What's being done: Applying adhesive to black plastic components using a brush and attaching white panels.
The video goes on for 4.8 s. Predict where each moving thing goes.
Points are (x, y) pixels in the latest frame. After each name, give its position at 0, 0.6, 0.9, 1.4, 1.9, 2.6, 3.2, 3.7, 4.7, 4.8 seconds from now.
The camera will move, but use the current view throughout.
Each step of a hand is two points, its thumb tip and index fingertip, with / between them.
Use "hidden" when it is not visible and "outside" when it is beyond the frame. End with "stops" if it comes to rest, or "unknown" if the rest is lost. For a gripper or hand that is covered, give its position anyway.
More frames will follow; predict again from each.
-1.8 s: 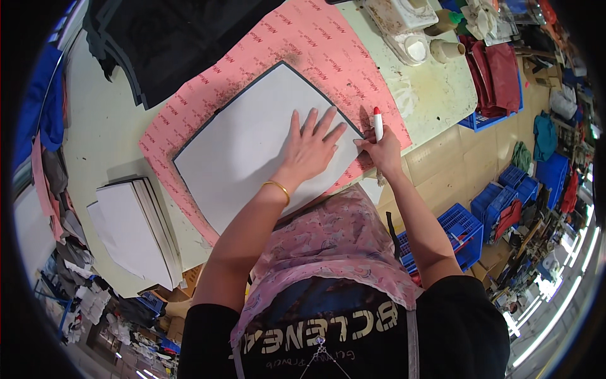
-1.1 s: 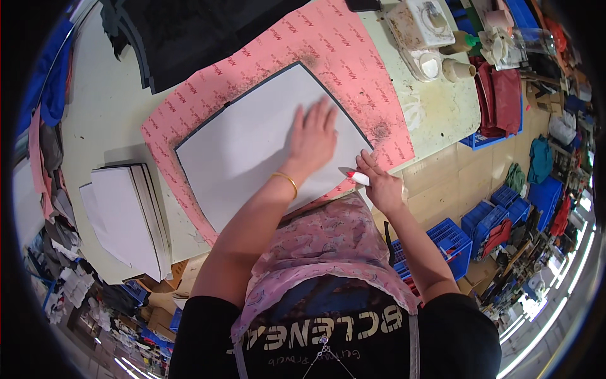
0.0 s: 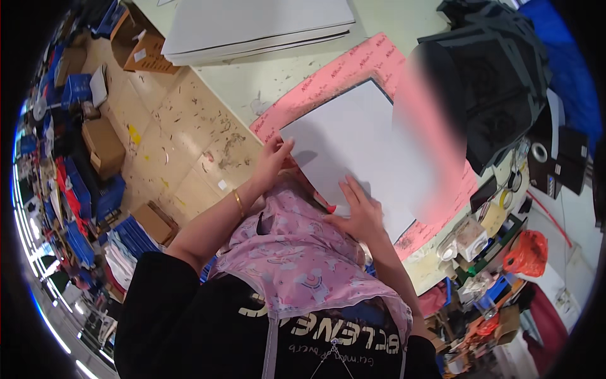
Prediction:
white brush with red tip: (341, 212) (356, 151) (356, 152) (354, 150) (410, 193) (418, 200) (351, 155) (351, 145) (403, 246) (400, 249)
white panel with black backing: (358, 156) (366, 159) (365, 159) (370, 163) stops
left hand: (290, 144)/(293, 148) (299, 146)/(287, 136) (297, 143)/(285, 135) (305, 140)/(312, 123) (350, 124)/(360, 112) (359, 120)/(369, 98) (311, 104)/(329, 98) (317, 116)/(328, 102) (337, 179)/(347, 157) (346, 188)/(359, 165)
right hand: (335, 205)/(343, 180) (334, 146)/(337, 124) (333, 144)/(336, 122) (344, 145)/(340, 123) (409, 187)/(415, 172) (411, 195)/(422, 183) (353, 151)/(345, 126) (348, 139)/(344, 117) (396, 240)/(399, 243) (392, 240)/(399, 238)

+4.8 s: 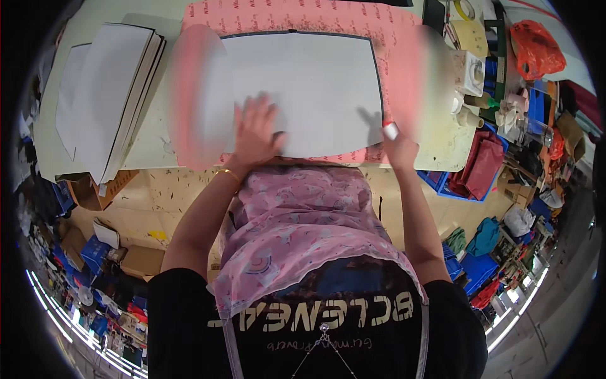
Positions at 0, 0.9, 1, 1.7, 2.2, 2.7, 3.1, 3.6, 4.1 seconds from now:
white brush with red tip: (396, 137) (387, 106) (385, 108) (383, 129) (353, 175) (351, 174) (394, 147) (377, 166) (387, 117)
left hand: (285, 133)/(275, 105) (332, 85)/(340, 62) (337, 95)/(347, 72) (318, 136)/(327, 123) (320, 151)/(320, 146) (320, 142)/(321, 140) (350, 123)/(363, 104) (332, 156)/(347, 138) (241, 144)/(229, 122)
right hand: (379, 135)/(385, 127) (377, 104)/(371, 86) (373, 104)/(365, 87) (370, 125)/(371, 111) (338, 174)/(334, 152) (340, 173)/(335, 151) (382, 143)/(382, 126) (372, 158)/(368, 138) (369, 116)/(368, 112)

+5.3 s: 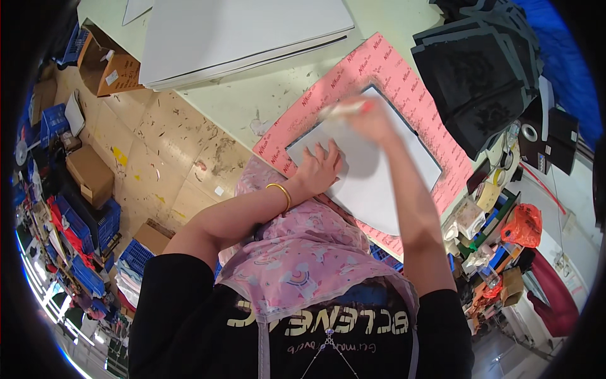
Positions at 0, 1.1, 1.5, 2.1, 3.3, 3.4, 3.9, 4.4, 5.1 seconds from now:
white brush with red tip: (345, 110) (386, 93) (431, 140) (455, 178) (436, 201) (416, 227) (439, 198) (422, 245) (452, 216)
white panel with black backing: (367, 159) (367, 159) (367, 159) (367, 159) (367, 159) (367, 159) (367, 159) (367, 159) (388, 155)
left hand: (334, 174)/(338, 151) (372, 145)/(383, 132) (395, 167)/(400, 156) (403, 185)/(411, 173) (392, 214)/(406, 194) (391, 214)/(405, 193) (388, 217)/(406, 192) (387, 203)/(405, 182) (387, 219)/(395, 191)
right hand: (342, 119)/(337, 110) (383, 101)/(392, 102) (426, 141)/(429, 138) (446, 173)/(448, 171) (435, 199)/(436, 198) (414, 222)/(415, 222) (432, 199)/(433, 199) (415, 241)/(414, 238) (455, 206)/(454, 199)

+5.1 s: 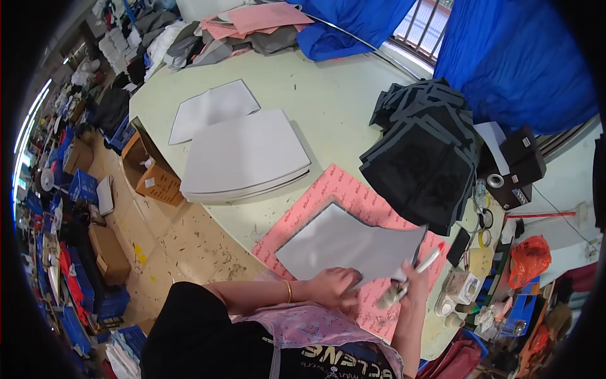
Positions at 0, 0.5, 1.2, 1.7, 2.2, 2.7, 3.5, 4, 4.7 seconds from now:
white brush with red tip: (410, 276) (414, 288) (440, 238) (431, 226) (401, 303) (398, 309) (385, 304) (455, 321) (451, 319)
white panel with black backing: (348, 248) (368, 50) (320, 99) stops
black panel with floral pattern: (419, 178) (419, 178) (419, 178) (417, 180) (401, 236) (340, 269) (348, 263) stops
left hand: (351, 292)/(354, 270) (326, 47)/(335, 41) (340, 224)/(343, 225) (367, 247)/(368, 252) (353, 217)/(364, 221) (292, 238)/(297, 229) (312, 252)/(320, 241) (276, 242)/(282, 232) (295, 274)/(298, 265)
right hand: (408, 266)/(408, 262) (415, 270)/(410, 272) (443, 229)/(439, 233) (433, 206)/(432, 209) (409, 284)/(409, 284) (390, 299)/(391, 302) (389, 298)/(394, 293) (451, 320)/(455, 318) (451, 322)/(451, 323)

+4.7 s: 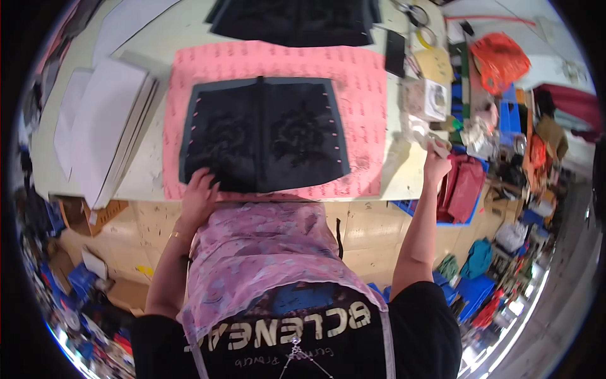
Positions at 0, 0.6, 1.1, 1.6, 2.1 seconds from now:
white brush with red tip: (432, 144) (186, 175) (242, 62) (366, 77) (352, 176)
left hand: (216, 186)/(213, 175) (239, 186)/(227, 162) (234, 109)/(225, 93) (315, 116)/(322, 108) (260, 133)/(264, 119)
right hand: (434, 147)/(435, 148) (187, 171)/(183, 167) (240, 67)/(248, 61) (361, 83)/(366, 82) (340, 181)/(340, 175)

